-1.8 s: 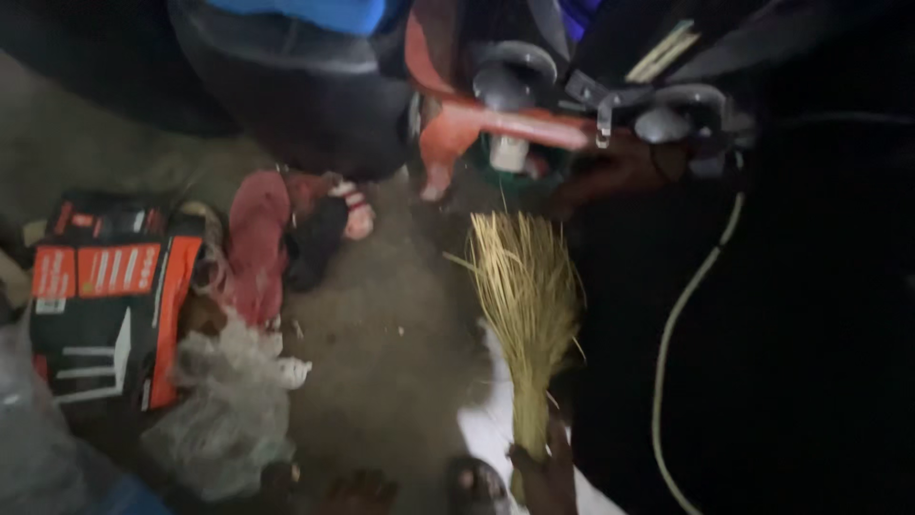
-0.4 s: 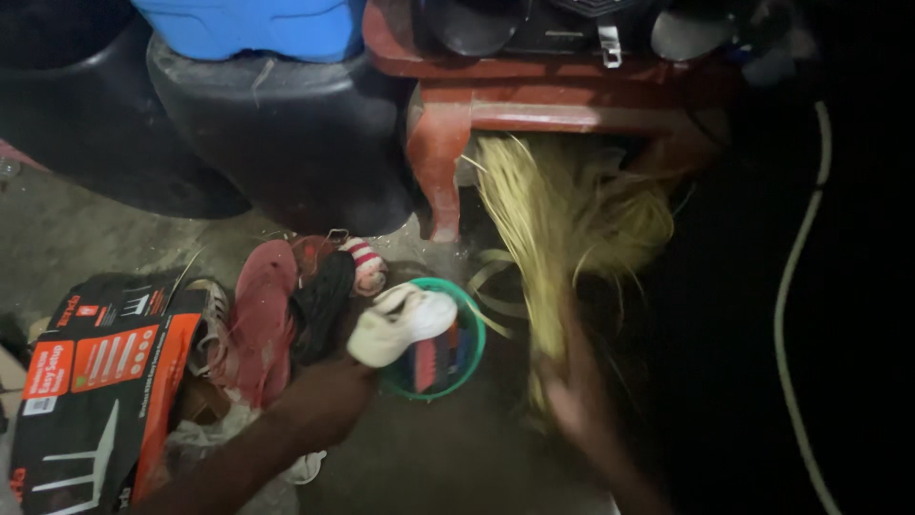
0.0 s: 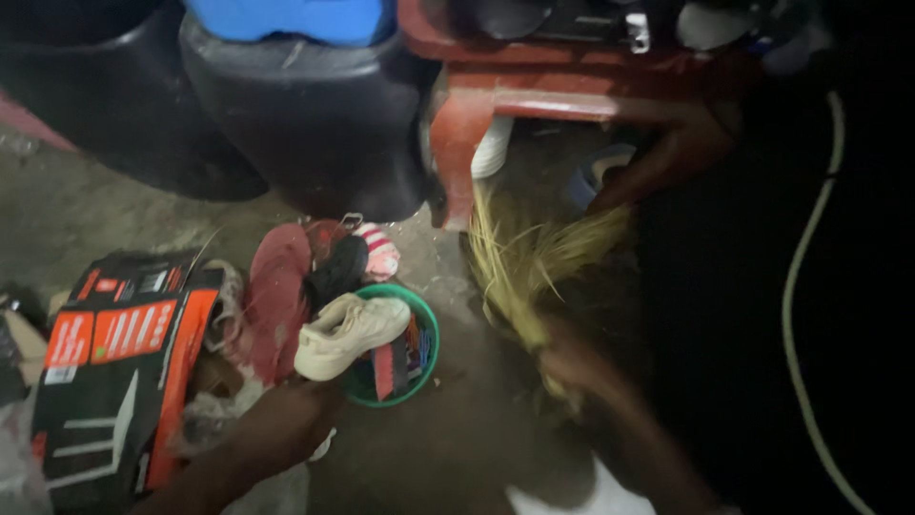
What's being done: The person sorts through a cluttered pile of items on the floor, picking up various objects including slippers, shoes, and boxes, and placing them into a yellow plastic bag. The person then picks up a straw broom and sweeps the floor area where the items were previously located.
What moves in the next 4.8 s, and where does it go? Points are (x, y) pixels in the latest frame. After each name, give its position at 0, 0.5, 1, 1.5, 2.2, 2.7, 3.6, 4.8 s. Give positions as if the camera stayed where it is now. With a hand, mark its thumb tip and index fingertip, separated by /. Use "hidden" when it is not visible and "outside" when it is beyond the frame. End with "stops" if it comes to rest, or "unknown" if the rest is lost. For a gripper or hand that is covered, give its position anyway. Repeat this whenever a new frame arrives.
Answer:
straw hand broom: (526, 293) (582, 311) (598, 387) (439, 405) (446, 441) (463, 329) (392, 343) (434, 287)
small green plastic basket: (386, 351) (370, 376) (339, 343) (372, 322) (436, 310) (597, 313) (598, 292) (598, 292)
small white shoe: (350, 335) (334, 329) (282, 297) (310, 272) (378, 255) (574, 270) (584, 269) (584, 269)
red flip-flop: (274, 298) (274, 298) (274, 298) (274, 298) (274, 298) (274, 298) (255, 294) (269, 286)
red and white striped sock: (377, 250) (377, 250) (377, 250) (377, 250) (377, 250) (377, 250) (305, 246) (325, 307)
small black clog: (336, 272) (336, 272) (336, 272) (336, 272) (336, 272) (336, 272) (311, 355) (304, 363)
left hand: (324, 430)/(328, 410) (343, 417)/(319, 398) (311, 397)/(282, 352) (341, 376)/(318, 356) (414, 365)/(391, 344) (556, 375)/(568, 345) (311, 303)/(292, 280) (294, 328)/(281, 311)
right hand: (537, 348)/(538, 305) (570, 403)/(589, 359) (523, 476)/(553, 423) (465, 471)/(493, 412) (439, 485)/(465, 421) (471, 464)/(505, 403) (427, 420)/(432, 366) (425, 359)/(453, 306)

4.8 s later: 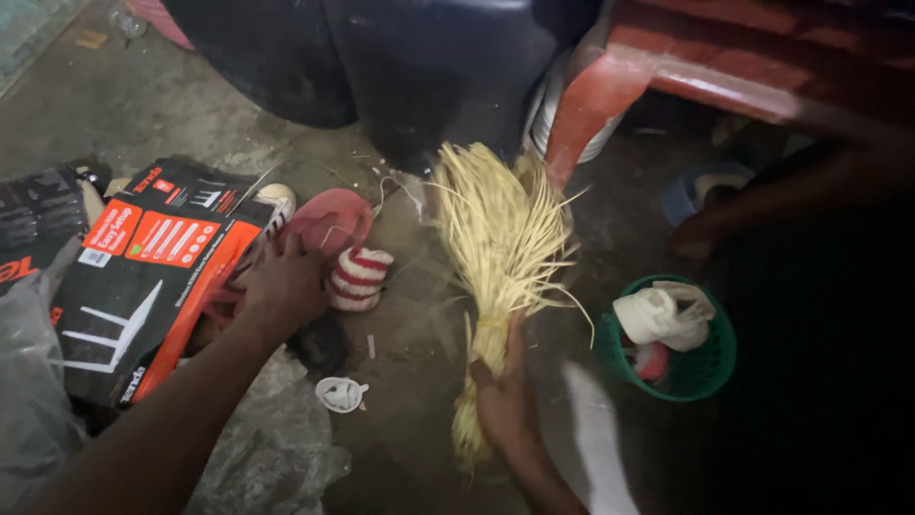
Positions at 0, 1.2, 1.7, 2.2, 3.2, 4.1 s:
straw hand broom: (497, 279) (522, 291) (398, 232) (375, 368) (190, 287) (406, 447)
red flip-flop: (315, 233) (190, 323) stops
left hand: (327, 284)/(319, 263) (104, 206)/(114, 181) outside outside unknown
right hand: (466, 357)/(510, 308) (490, 306)/(484, 311) (420, 286)/(440, 260) (324, 424)/(352, 398) (203, 325)/(206, 322) (329, 414)/(318, 423)

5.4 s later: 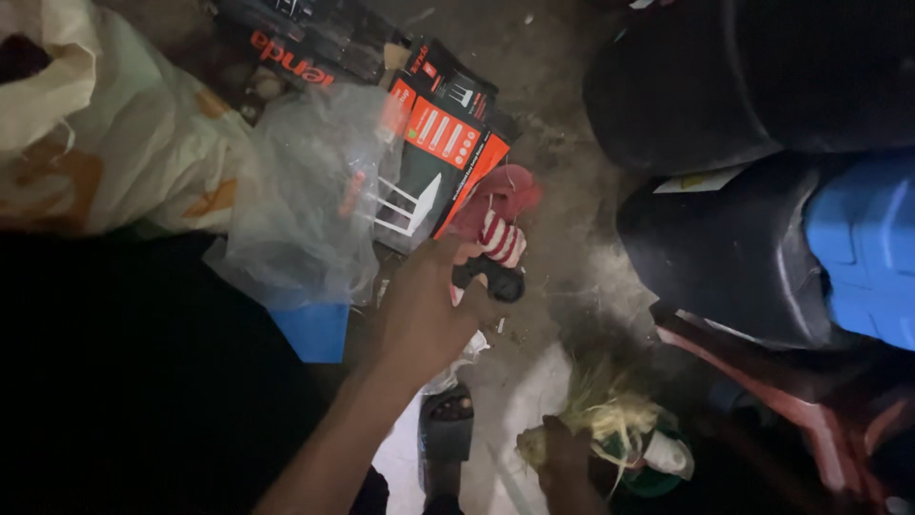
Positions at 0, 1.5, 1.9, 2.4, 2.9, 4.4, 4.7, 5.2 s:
straw hand broom: (593, 418) (672, 322) (641, 331) (627, 313) (628, 286) hidden hidden hidden
crumpled clear plastic bag: (406, 328) (406, 328) (406, 328) (411, 330) (445, 268) hidden hidden hidden
left hand: (484, 283)/(473, 249) (506, 443)/(491, 418) (472, 388)/(460, 373) (471, 345)/(437, 340) (470, 333)/(445, 311) unknown
right hand: (543, 406)/(554, 400) (660, 422)/(677, 359) (633, 408)/(653, 346) (622, 370)/(644, 321) (617, 353)/(640, 299) unknown

